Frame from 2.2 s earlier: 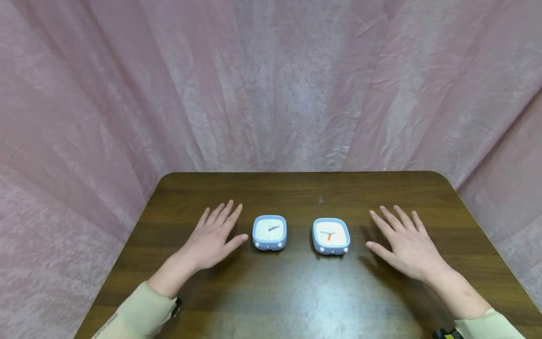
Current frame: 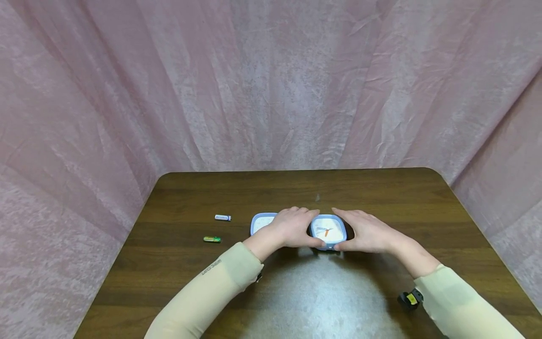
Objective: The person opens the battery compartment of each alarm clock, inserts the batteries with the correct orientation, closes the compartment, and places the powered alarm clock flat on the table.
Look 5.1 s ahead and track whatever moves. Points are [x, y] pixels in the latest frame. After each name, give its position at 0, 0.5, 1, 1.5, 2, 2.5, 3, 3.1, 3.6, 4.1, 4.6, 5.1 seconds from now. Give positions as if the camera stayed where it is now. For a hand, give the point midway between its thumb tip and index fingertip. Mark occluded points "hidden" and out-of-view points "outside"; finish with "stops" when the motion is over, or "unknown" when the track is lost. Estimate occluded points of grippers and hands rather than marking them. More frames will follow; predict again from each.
light blue square alarm clock: [328, 232] [328, 232] [329, 232] [329, 232] [328, 229] [331, 225] [332, 222] stops
left hand: [319, 226] [320, 228] [320, 229] [319, 231] [319, 226] [317, 221] [316, 220] [316, 219] [321, 215] stops

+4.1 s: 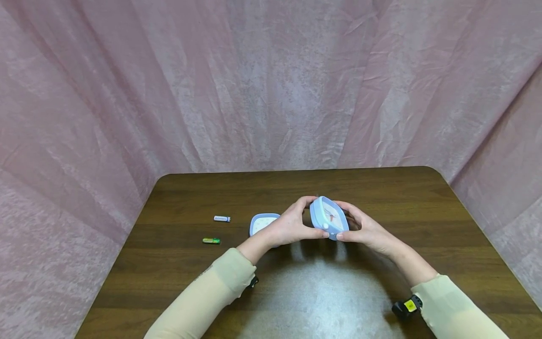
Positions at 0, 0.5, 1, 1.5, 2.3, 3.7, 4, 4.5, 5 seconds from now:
light blue square alarm clock: [329, 218] [328, 218] [329, 219] [331, 221] [345, 202] [338, 203] [331, 203] [328, 212] [329, 219]
light blue battery cover: hidden hidden hidden hidden [339, 209] [334, 207] [330, 207] [329, 221] [330, 227]
right hand: [331, 218] [334, 217] [331, 217] [331, 219] [344, 204] [338, 207] [341, 205] [339, 210] [334, 218]

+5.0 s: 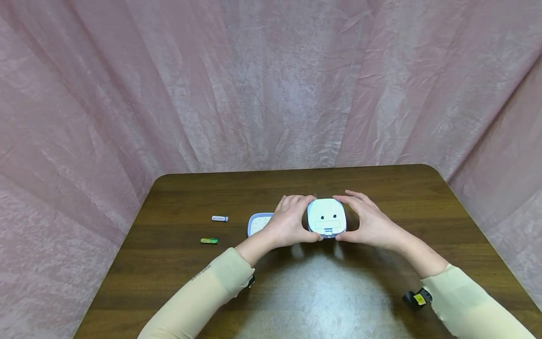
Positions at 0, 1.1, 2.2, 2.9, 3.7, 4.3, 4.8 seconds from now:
light blue square alarm clock: [327, 218] [329, 224] stops

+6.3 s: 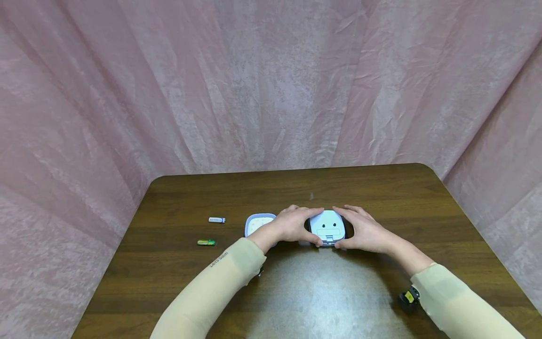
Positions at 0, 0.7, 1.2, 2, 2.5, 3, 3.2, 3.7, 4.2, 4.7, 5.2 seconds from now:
right hand: [331, 224] [332, 225] [329, 232] stops

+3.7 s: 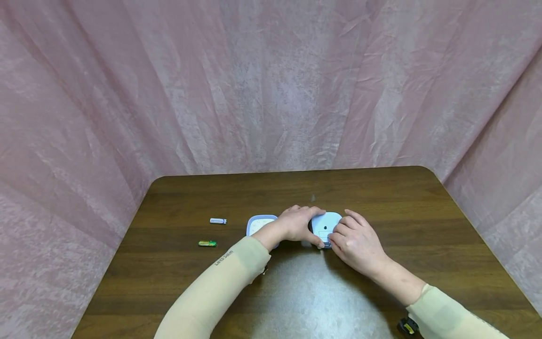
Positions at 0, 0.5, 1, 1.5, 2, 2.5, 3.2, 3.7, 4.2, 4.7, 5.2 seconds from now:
light blue battery cover: [325, 236] [325, 235] [326, 233] [326, 232] [327, 233] [338, 226] [363, 220] [368, 218] [368, 221] stops
right hand: [328, 238] [328, 237] [329, 236] [329, 234] [330, 234] [343, 226] [366, 219] [371, 218] [371, 219] stops

